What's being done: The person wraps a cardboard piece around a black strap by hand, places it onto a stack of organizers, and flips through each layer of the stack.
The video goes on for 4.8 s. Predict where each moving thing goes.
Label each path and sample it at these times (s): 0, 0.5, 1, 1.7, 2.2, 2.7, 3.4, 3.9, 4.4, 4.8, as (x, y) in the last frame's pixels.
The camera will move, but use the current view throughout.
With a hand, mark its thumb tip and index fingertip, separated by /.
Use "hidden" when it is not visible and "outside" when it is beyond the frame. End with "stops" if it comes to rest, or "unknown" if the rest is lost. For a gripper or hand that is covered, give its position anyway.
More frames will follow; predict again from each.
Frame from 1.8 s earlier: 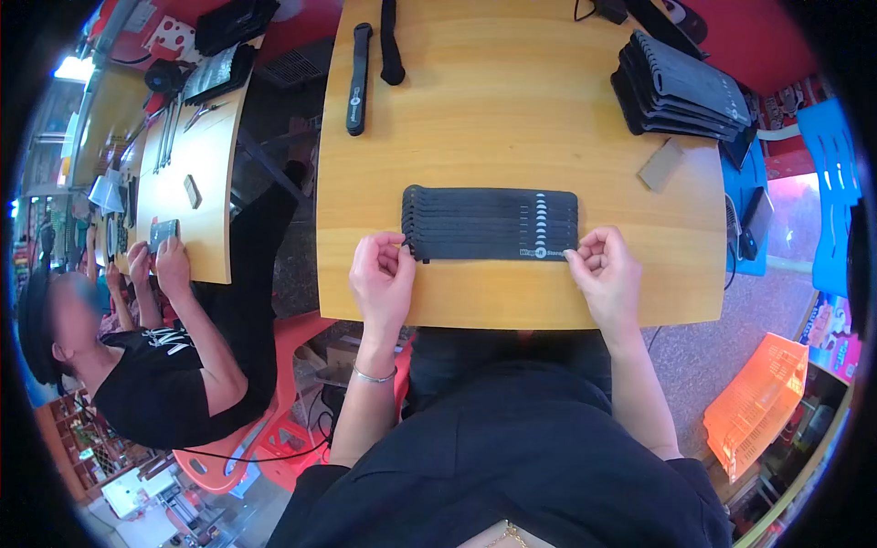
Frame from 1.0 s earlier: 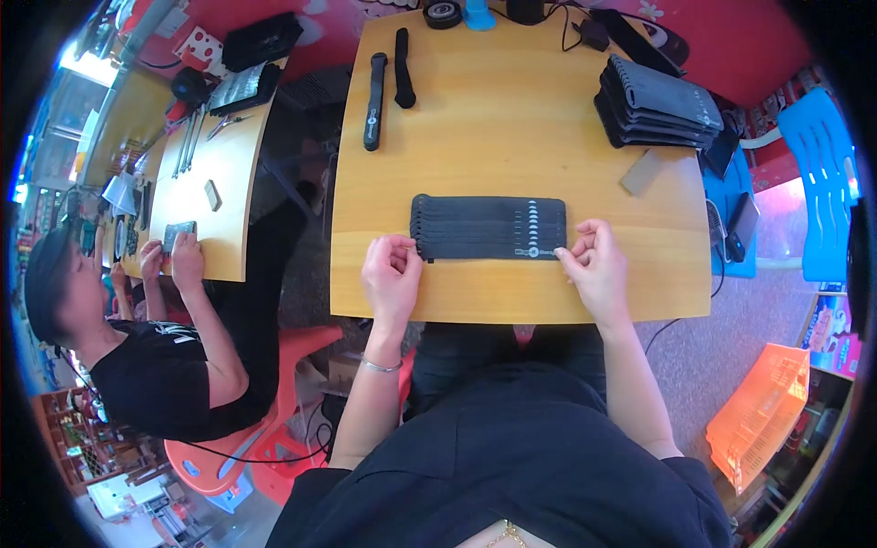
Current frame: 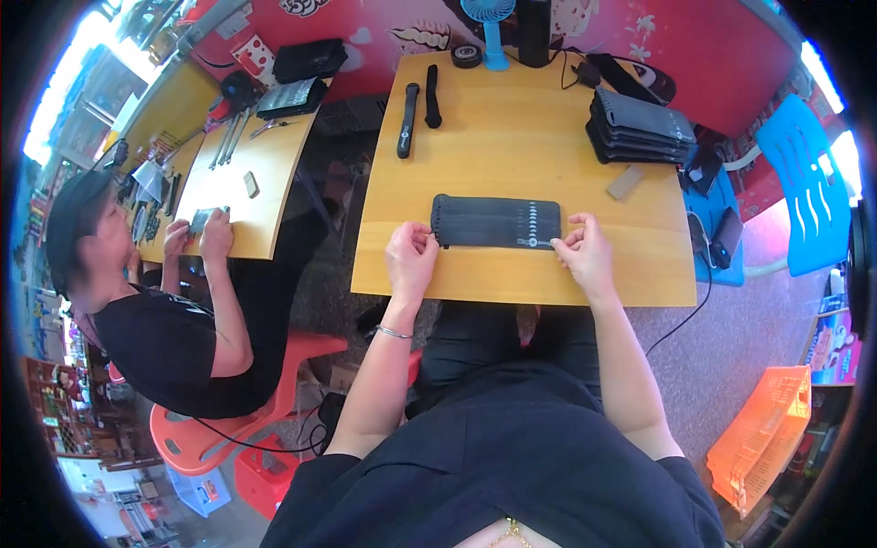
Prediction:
left hand: (434, 234)/(431, 230) (432, 233)/(424, 221) (524, 275)/(506, 225) (535, 288)/(518, 232) (524, 304)/(504, 230) unknown
right hand: (558, 238)/(574, 218) (556, 238)/(572, 219) (555, 241)/(570, 221) (558, 252)/(561, 228) (537, 285)/(522, 249) (554, 281)/(550, 249) (554, 272)/(551, 252) (528, 219)/(541, 178) (514, 232)/(529, 192) (505, 243)/(513, 190)

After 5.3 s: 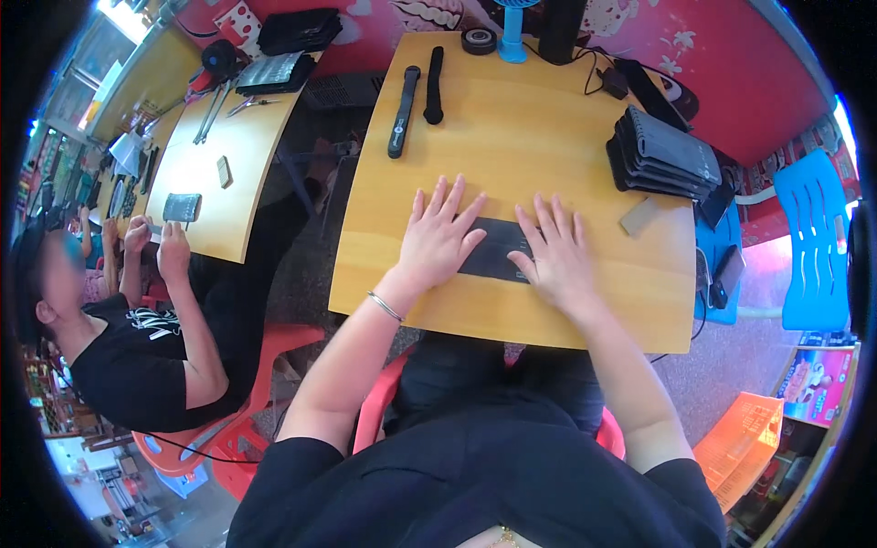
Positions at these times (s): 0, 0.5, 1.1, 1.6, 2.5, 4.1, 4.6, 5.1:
sheet of overlapping black straps: (495, 248) (495, 248) (499, 247) (499, 246) (332, 260) (520, 182) (502, 181) (500, 181)
small brown cardboard piece: (639, 216) (639, 216) (639, 216) (639, 216) (639, 216) (623, 238) (520, 180) (522, 181)
left hand: (485, 223)/(485, 186) (470, 258)/(450, 202) unknown
right hand: (516, 249)/(532, 202) (565, 243)/(585, 215) (567, 231)/(577, 227) (567, 241)/(573, 238) (608, 203)/(637, 177) (642, 227)/(636, 212) (526, 159)/(522, 150) (528, 209)/(527, 174)

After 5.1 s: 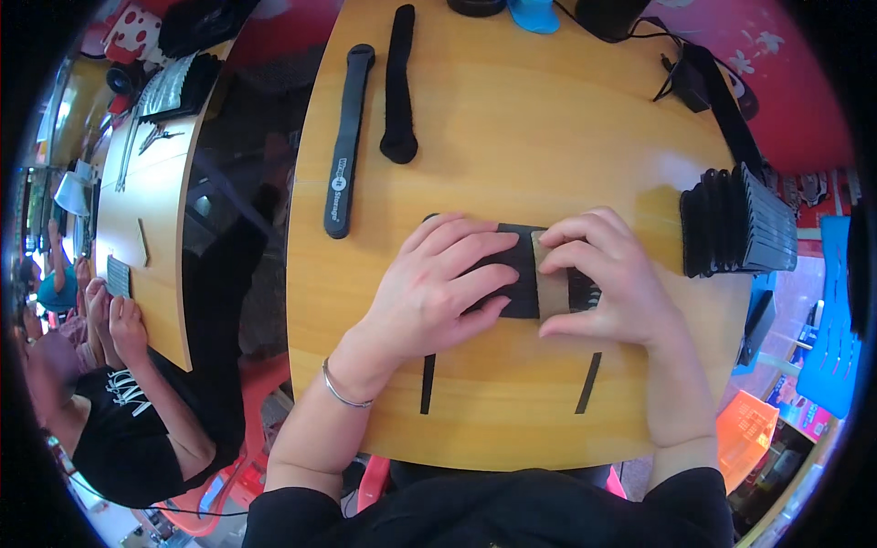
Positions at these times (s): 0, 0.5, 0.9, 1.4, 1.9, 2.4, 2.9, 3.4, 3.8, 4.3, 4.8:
sheet of overlapping black straps: (513, 270) (512, 265) (508, 271) (511, 270) (508, 268) (506, 271) (505, 272) (485, 268) stops
small brown cardboard piece: (551, 278) (548, 269) (545, 266) (544, 267) (545, 262) (543, 262) (544, 263) (554, 261) (563, 263) (561, 262) (604, 237)
left hand: (496, 293)/(505, 274) (497, 289)/(506, 270) (499, 292)/(504, 274) (499, 290)/(508, 271) (497, 286)/(505, 267) (494, 280)/(505, 264) (495, 277)/(502, 264) (450, 224)/(453, 204) (457, 226)/(455, 208) (464, 228)/(463, 217) unknown
right hand: (554, 316)/(560, 267) (549, 307)/(566, 253) (546, 306)/(554, 251) (547, 303)/(554, 243) (546, 300)/(549, 234) (543, 297)/(549, 234) (541, 298)/(548, 236) (549, 296)/(551, 234) (549, 296)/(553, 230) (548, 307)/(551, 230) (567, 265)/(573, 221)

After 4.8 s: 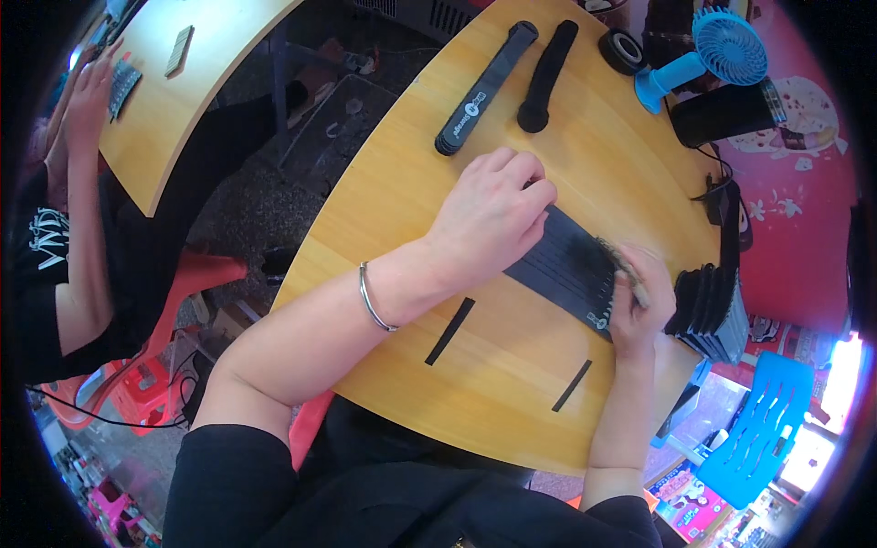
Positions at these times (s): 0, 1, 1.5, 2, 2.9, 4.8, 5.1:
small brown cardboard piece: (626, 271) (579, 275) stops
right hand: (596, 279)/(621, 246) (572, 288)/(601, 241) (563, 298)/(596, 244) (565, 299)/(598, 244) (563, 299)/(600, 260) (561, 312)/(594, 267) (564, 311)/(598, 265)

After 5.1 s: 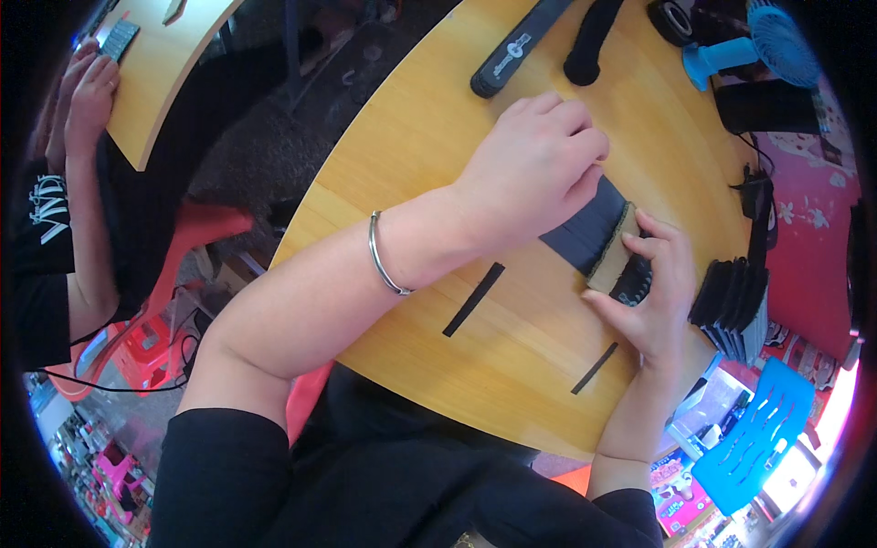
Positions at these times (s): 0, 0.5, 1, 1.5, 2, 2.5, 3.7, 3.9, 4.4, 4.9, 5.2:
sheet of overlapping black straps: (577, 222) (614, 254) (621, 261) (616, 223) (614, 227) stops
small brown cardboard piece: (612, 251) (702, 256) (639, 187) (511, 159) (527, 180) stops
left hand: (591, 168)/(597, 155) (597, 172)/(607, 163) (632, 242)/(699, 162) (519, 207)/(539, 125) (517, 212)/(550, 157) (505, 217)/(551, 167) (522, 225)/(552, 170) (522, 223)/(553, 171) (524, 222)/(547, 173) (526, 222)/(548, 176) (530, 214)/(558, 171)
right hand: (593, 287)/(635, 241) (738, 295)/(709, 250) (680, 266)/(691, 215) (587, 233)/(603, 182) (564, 219)/(578, 178) (562, 220)/(579, 179) (553, 225)/(587, 182) (555, 226)/(587, 186) unknown

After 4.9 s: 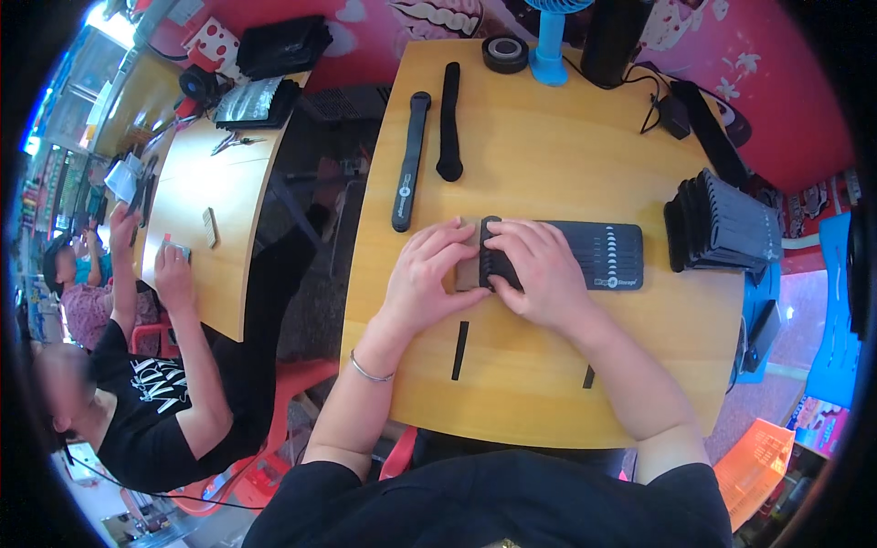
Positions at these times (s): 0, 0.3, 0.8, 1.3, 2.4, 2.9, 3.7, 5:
sheet of overlapping black straps: (565, 255) (566, 253) (563, 257) (572, 259) (665, 357) (659, 373) (651, 388) (640, 376)
small brown cardboard piece: (467, 256) (470, 255) (457, 217) (450, 207) (446, 204) (515, 151) stops
left hand: (483, 284)/(476, 249) (483, 278)/(478, 243) (454, 245)/(462, 227) (453, 230)/(462, 215) (451, 233)/(463, 222) (609, 267)/(621, 231) (624, 360)/(624, 344) (685, 235)/(706, 157)
right hand: (501, 277)/(500, 240) (504, 274)/(503, 238) (509, 267)/(509, 218) (586, 276)/(597, 224) (664, 368)/(697, 345) (675, 392)/(709, 364) (692, 387)/(707, 369) (685, 369)/(693, 362)

